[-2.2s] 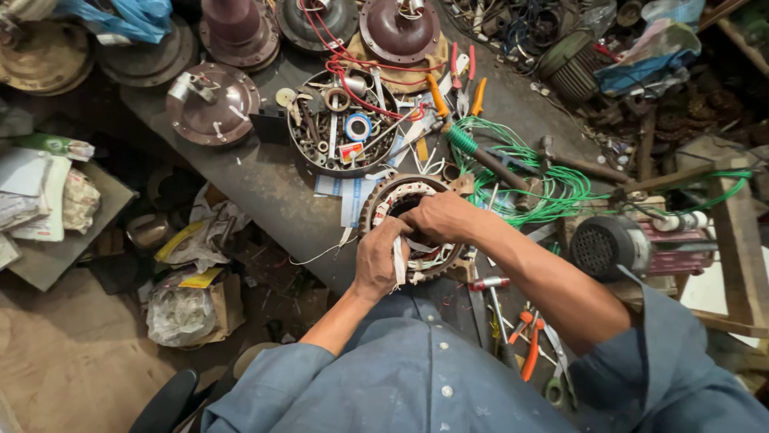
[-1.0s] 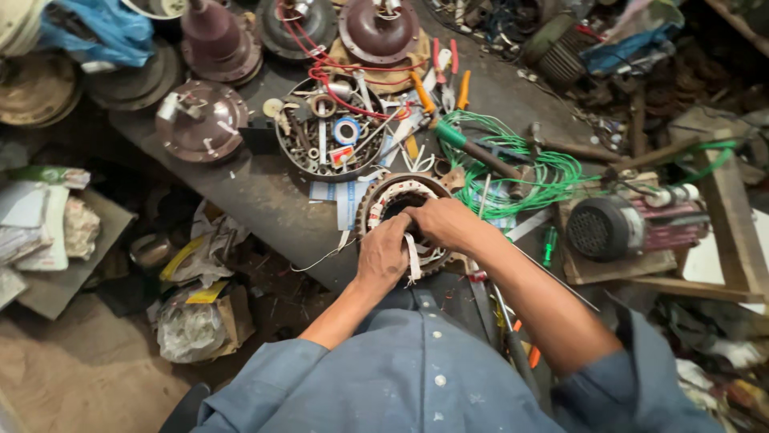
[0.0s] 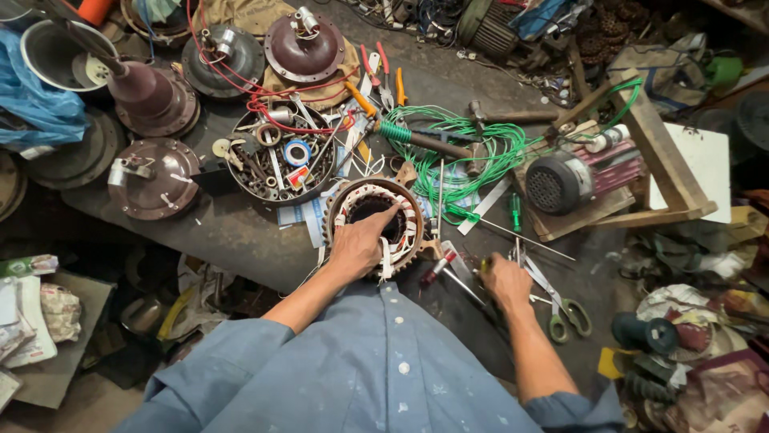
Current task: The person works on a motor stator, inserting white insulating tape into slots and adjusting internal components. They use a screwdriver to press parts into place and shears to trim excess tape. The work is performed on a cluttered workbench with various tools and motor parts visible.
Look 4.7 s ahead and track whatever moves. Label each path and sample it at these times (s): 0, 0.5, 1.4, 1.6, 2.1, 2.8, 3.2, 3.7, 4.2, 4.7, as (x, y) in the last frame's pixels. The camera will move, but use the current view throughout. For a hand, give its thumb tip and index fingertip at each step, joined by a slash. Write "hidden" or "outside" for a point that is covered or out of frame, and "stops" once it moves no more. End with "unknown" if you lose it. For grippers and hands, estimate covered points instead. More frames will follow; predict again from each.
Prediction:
yellow-handled screwdriver: (485, 268) (443, 257) (413, 255) (415, 252) (416, 254) (412, 255) (415, 252) (418, 248) (421, 244) hidden
right hand: (482, 263)/(493, 263) (448, 262)/(456, 249) (423, 263)/(415, 246) (430, 255)/(424, 240) (432, 263)/(422, 245) (430, 266)/(411, 250) (409, 269)/(406, 260) (391, 286)/(380, 278) (418, 252)/(418, 241) (389, 283)/(381, 274)

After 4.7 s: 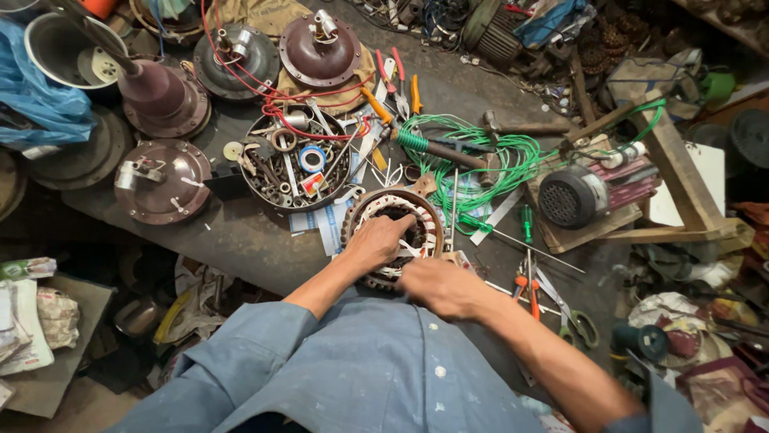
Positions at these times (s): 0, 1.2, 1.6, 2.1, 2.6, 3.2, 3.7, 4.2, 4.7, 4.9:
yellow-handled screwdriver: hidden (439, 258) (437, 259) (437, 259) (436, 243) (467, 254) (472, 267) (482, 273) stops
left hand: (396, 237)/(413, 217) (394, 239)/(409, 224) (394, 238)/(408, 225) (394, 238)/(408, 226) (393, 240)/(408, 225) (391, 243)/(410, 225) (394, 240)/(409, 224) (392, 238)/(412, 226) (417, 256)/(429, 242) (413, 259)/(425, 235)
right hand: (413, 295)/(405, 287) (439, 252)/(454, 245) (432, 263)/(444, 260) (440, 271)/(439, 263) (434, 227)/(441, 219) (485, 200)/(485, 195) (463, 260)/(466, 246) (417, 277)/(422, 267) (428, 277)/(429, 269) (426, 277)/(429, 270)

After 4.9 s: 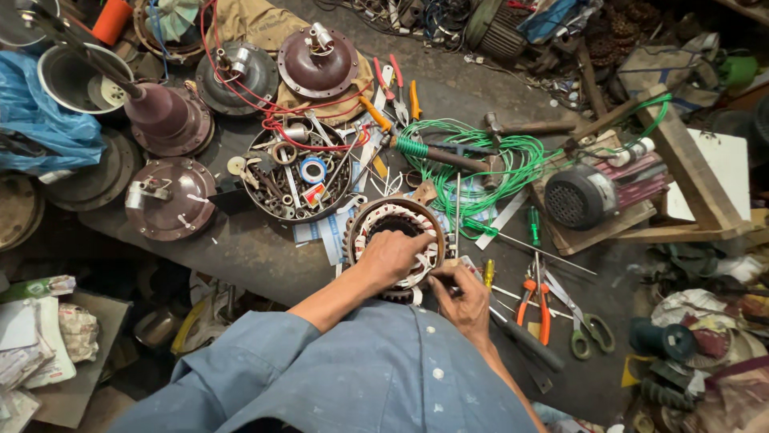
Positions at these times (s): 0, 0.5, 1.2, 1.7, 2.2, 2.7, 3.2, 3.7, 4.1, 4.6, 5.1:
white insulating tape strip: (423, 259) (430, 247) (442, 244) (429, 259) (429, 275) (447, 279) (440, 281) (458, 264) (461, 260) (439, 250) (433, 249)
left hand: (418, 263)/(430, 238) (425, 236)/(425, 232) (441, 222)/(445, 225) (451, 310)/(438, 307) (478, 342)/(467, 337) (476, 339)/(477, 338) (426, 285)/(423, 254) (415, 266)/(413, 230) (407, 245)/(408, 217) (410, 239)/(412, 210) (410, 237)/(409, 206)
right hand: (432, 280)/(435, 273) (432, 274)/(436, 266) (432, 273)/(438, 259) (433, 281)/(437, 254) (432, 285)/(429, 259) (441, 264)/(436, 256) (450, 251)/(445, 255) (467, 249)/(455, 251) (468, 242)/(456, 247) (454, 256)/(443, 249) (446, 252)/(435, 245)

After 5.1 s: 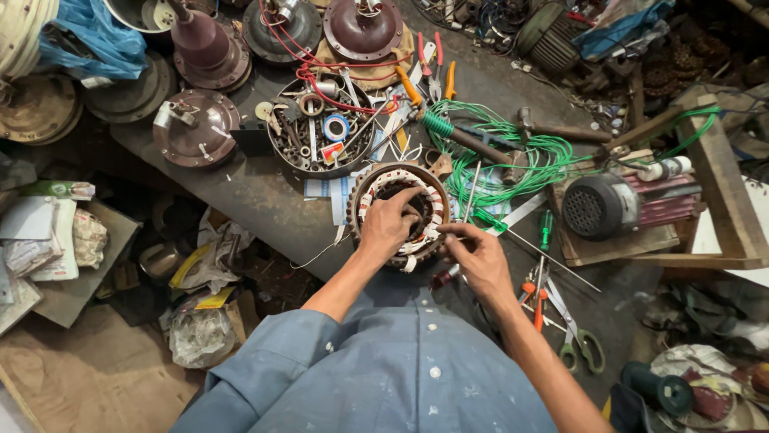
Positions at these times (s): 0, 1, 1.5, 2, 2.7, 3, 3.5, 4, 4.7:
white insulating tape strip: (435, 232) (435, 228) (436, 233) (442, 234) (443, 232) (448, 234) stops
left hand: (415, 216)/(422, 185) (409, 212)/(417, 186) (410, 212)/(417, 186) (412, 217)/(420, 191) (406, 216)/(420, 199) (416, 229)/(427, 202) (432, 248)/(436, 197) (432, 244)/(431, 194) (429, 248)/(429, 193)
right hand: (448, 239)/(438, 230) (432, 242)/(429, 230) (429, 243)/(428, 229) (436, 235)/(436, 219) (438, 233)/(437, 220) (442, 234)/(444, 222) (444, 240)/(447, 228) stops

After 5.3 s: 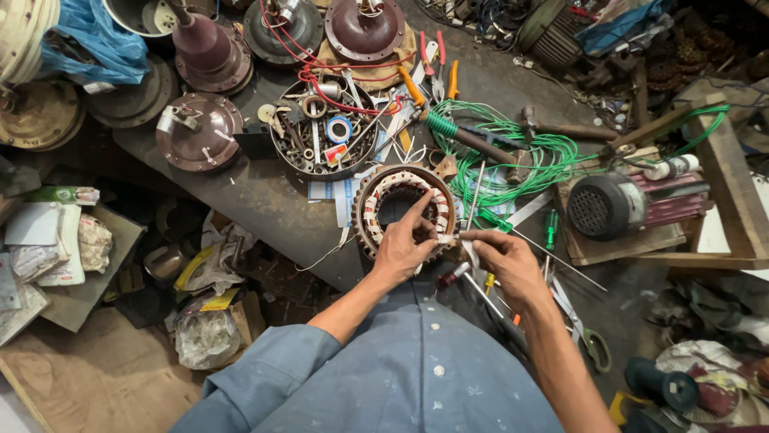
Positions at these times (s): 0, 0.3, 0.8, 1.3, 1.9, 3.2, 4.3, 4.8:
white insulating tape strip: (463, 245) (450, 244) (441, 252) (439, 253) (442, 249) (415, 250) stops
left hand: (434, 242)/(430, 189) (436, 243)/(431, 190) (434, 242)/(431, 190) (430, 240)/(436, 195) (432, 242)/(438, 187) (401, 237)/(410, 199) (410, 221)/(423, 174) (410, 218)/(411, 168)
right hand: (472, 247)/(464, 235) (457, 242)/(458, 220) (442, 246)/(448, 222) (440, 244)/(444, 233) (440, 247)/(446, 236) (434, 261)/(435, 246) (431, 259)/(434, 250) (425, 258)/(432, 249)

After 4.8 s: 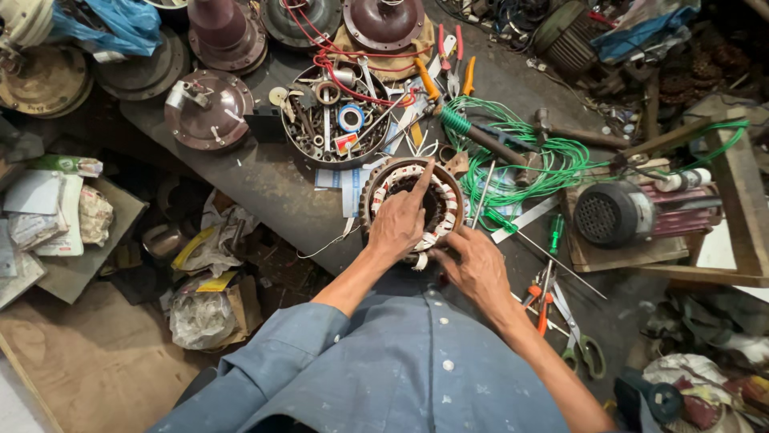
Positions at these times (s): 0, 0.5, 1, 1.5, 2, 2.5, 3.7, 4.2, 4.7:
white insulating tape strip: (428, 239) (425, 241) (431, 239) (431, 235) hidden hidden (448, 234) hidden hidden
left hand: (421, 212)/(428, 161) (419, 205)/(419, 158) (420, 207)/(419, 158) (418, 204)/(417, 161) (413, 201)/(408, 164) (426, 214)/(416, 155) (440, 228)/(478, 197) (431, 227)/(465, 177) (429, 224)/(455, 168)
right hand: (434, 253)/(442, 244) (435, 249)/(443, 238) (441, 216)/(433, 207) (428, 220)/(423, 204) (419, 214)/(426, 203) (432, 206)/(432, 197) (461, 231)/(464, 225) (445, 224)/(448, 215) (447, 228)/(446, 213)

